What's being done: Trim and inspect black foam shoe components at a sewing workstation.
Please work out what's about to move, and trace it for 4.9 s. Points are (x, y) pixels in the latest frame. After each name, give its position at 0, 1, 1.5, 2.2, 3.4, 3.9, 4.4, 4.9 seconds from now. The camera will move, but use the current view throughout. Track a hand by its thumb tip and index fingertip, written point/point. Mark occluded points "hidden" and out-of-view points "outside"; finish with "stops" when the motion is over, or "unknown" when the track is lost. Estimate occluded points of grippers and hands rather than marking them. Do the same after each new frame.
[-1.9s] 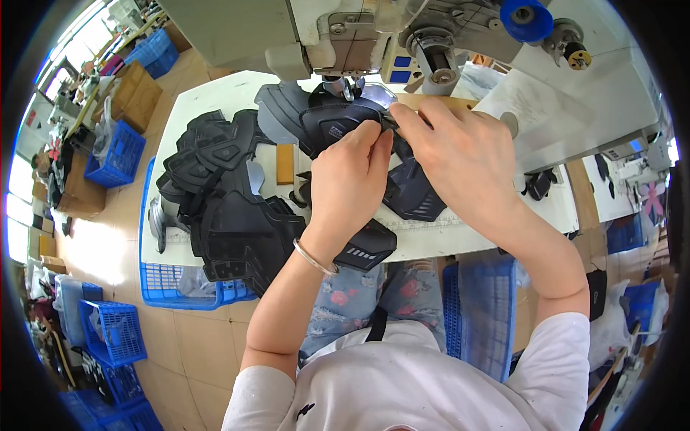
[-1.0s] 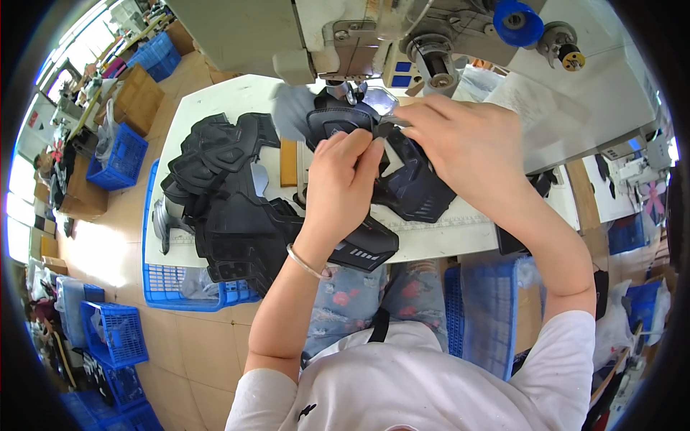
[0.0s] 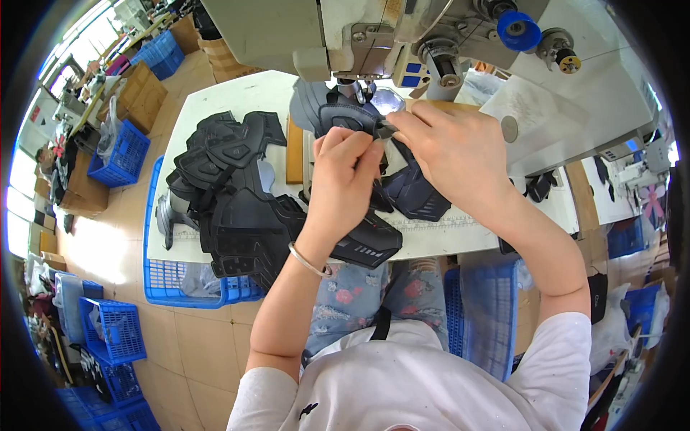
black foam shoe panel: (379, 194) (376, 196) (382, 196) (378, 193) (376, 194) (374, 193) (368, 191) (367, 207)
right hand: (418, 137)/(417, 129) (416, 137)/(415, 126) (407, 136)/(405, 119) (405, 135)/(405, 114) (400, 122)/(404, 111) (393, 131)/(404, 118) (391, 122)/(398, 107) (402, 127)/(401, 109)

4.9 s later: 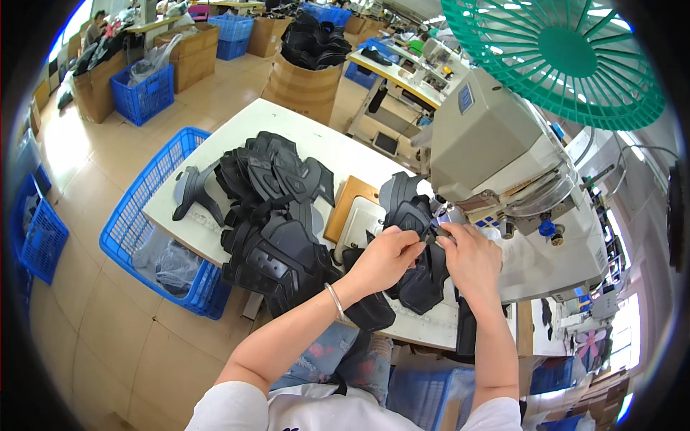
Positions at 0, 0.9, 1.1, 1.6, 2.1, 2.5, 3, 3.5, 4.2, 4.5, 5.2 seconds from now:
blue-handled thread snips: (441, 233) (436, 228) (434, 229) (439, 226) (432, 223) (432, 227) (425, 222) (420, 229) (419, 233) (414, 234) (412, 234)
black foam shoe panel: (397, 282) (399, 276) (405, 276) (407, 266) (404, 271) (399, 254) (397, 255) (380, 270) (373, 270) stops
left hand: (421, 247)/(412, 254) (412, 246)/(407, 255) (415, 249)/(410, 249) (404, 239)/(401, 254) (409, 247)/(402, 256) (388, 252)/(389, 265) (385, 253)/(385, 265) (353, 256)/(357, 270) (334, 274)/(337, 284) (335, 274)/(337, 287) (338, 279)/(344, 286)
right hand: (443, 239)/(448, 228) (439, 238)/(447, 231) (437, 235)/(445, 233) (443, 234)/(449, 227) (435, 231)/(443, 226) (435, 237)/(442, 225) (434, 237)/(438, 226) (426, 244)/(431, 228) (427, 242)/(435, 238) (419, 246)/(425, 233) (417, 246)/(421, 231)

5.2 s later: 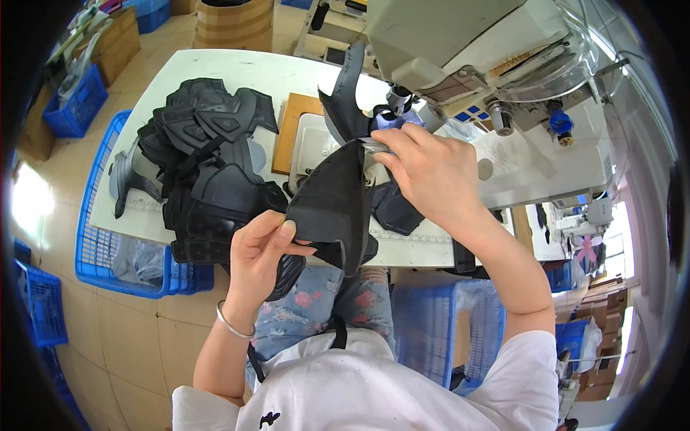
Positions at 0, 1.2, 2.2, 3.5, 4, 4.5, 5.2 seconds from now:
blue-handled thread snips: (374, 145) (394, 193) (369, 155) (368, 165) (366, 166) (375, 179) (354, 183)
black and grey forked shoe piece: (346, 108) (336, 125) (345, 112) (347, 117) (347, 116) (349, 127) (344, 129)
black foam shoe panel: (332, 203) (379, 206) (372, 202) (364, 211) (364, 211) (355, 222) (349, 225)
left hand: (290, 225)/(301, 230) (364, 163)/(363, 184) (353, 162)/(357, 180) (335, 184)/(322, 208) (336, 185)/(325, 207) (320, 216)/(313, 236) (327, 223)/(312, 247)
right hand: (384, 159)/(385, 140) (380, 203)/(382, 179) (390, 163)/(388, 150) (387, 178)/(388, 161) (384, 180)/(384, 160) (390, 192)/(390, 172) (384, 190)/(373, 181)

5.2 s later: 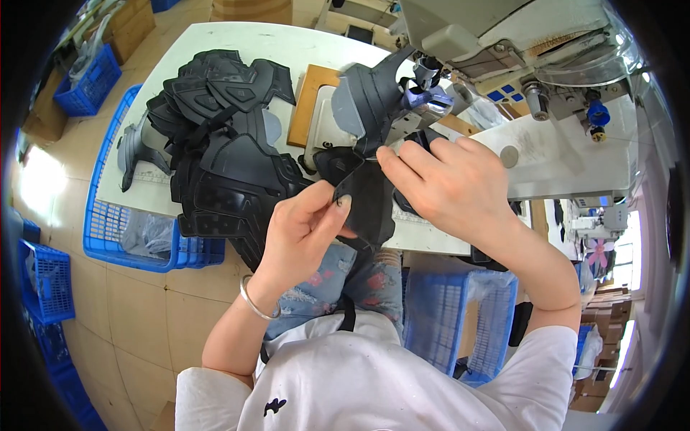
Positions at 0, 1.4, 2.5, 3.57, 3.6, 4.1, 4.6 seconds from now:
blue-handled thread snips: (375, 158) (375, 168) (448, 297) (400, 140) (400, 141) (446, 201) (381, 198)
black and grey forked shoe piece: (367, 100) (368, 105) (385, 120) (386, 112) (386, 114) (341, 200) (348, 220)
black foam shoe panel: (367, 203) (356, 219) (404, 263) (368, 208) stops
short black strap: hidden hidden (416, 87) (416, 87) (416, 87) (416, 87) (429, 145)
left hand: (343, 199)/(326, 224) (320, 216)/(312, 236) (362, 280)/(369, 287) (353, 200)/(371, 207) (344, 170)/(371, 177) (315, 184)/(318, 179) (318, 207)/(323, 195)
right hand: (407, 168)/(396, 157) (402, 183)/(396, 160) (426, 269)/(429, 252) (379, 158)/(382, 141) (375, 153)/(378, 136) (414, 188)/(427, 164) (384, 192)/(382, 172)

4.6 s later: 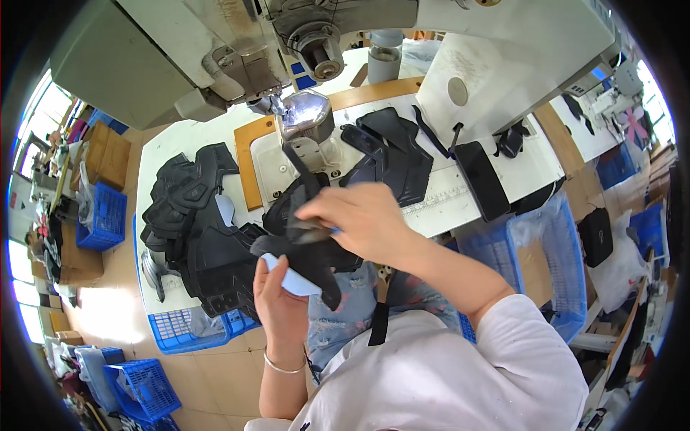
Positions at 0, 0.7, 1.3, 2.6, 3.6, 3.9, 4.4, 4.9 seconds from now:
blue-handled thread snips: (321, 228) (414, 119) (424, 128) (311, 223) (398, 231) (402, 230) (403, 229) (406, 221)
black and grey forked shoe piece: (302, 262) (305, 247) (156, 266) (151, 273) stops
black shoe upper with loop: (224, 253) (224, 253) (224, 253) (246, 261) (289, 263) stops
short black strap: (303, 172) (402, 88) hidden hidden hidden hidden hidden hidden
left hand: (281, 259)/(281, 247) (292, 248)/(293, 234) (138, 264)/(136, 256) (197, 250)/(205, 229) (260, 291)/(248, 239) (241, 279)/(245, 240) (234, 286)/(246, 246) (268, 264)/(272, 243)
right hand: (326, 219)/(304, 208) (424, 115)/(422, 112) (436, 129)/(429, 119) (290, 238)/(276, 210) (377, 249)/(366, 231) (379, 246)/(368, 228) (380, 247)/(370, 229) (381, 239)/(369, 221)

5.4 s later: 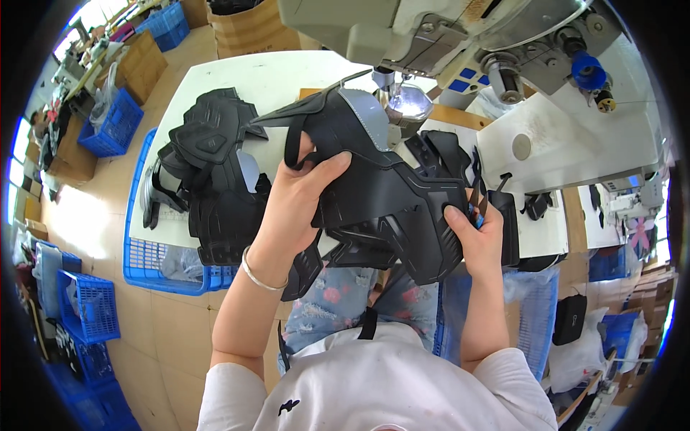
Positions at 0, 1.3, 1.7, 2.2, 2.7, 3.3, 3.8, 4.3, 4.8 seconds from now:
blue-handled thread snips: (478, 210) (442, 191) (419, 159) (418, 157) (420, 159) (411, 157) (414, 165) (401, 152) (403, 153)
black shoe upper with loop: (372, 183) (372, 149) stops
left hand: (343, 156)/(342, 135) (398, 178)/(382, 193) (407, 176)/(392, 194) (411, 179)/(401, 195) (403, 183)/(388, 200) (403, 182)/(389, 199) (388, 193)/(371, 209) (395, 190)/(384, 205) (391, 197)/(378, 206)
right hand: (445, 211)/(442, 194) (436, 212)/(443, 159) (445, 168)/(436, 147) (449, 169)/(439, 146) (451, 170)/(446, 156) (446, 172)/(441, 158) (446, 179)/(444, 167) (423, 168)/(412, 143) (420, 165)/(417, 147)

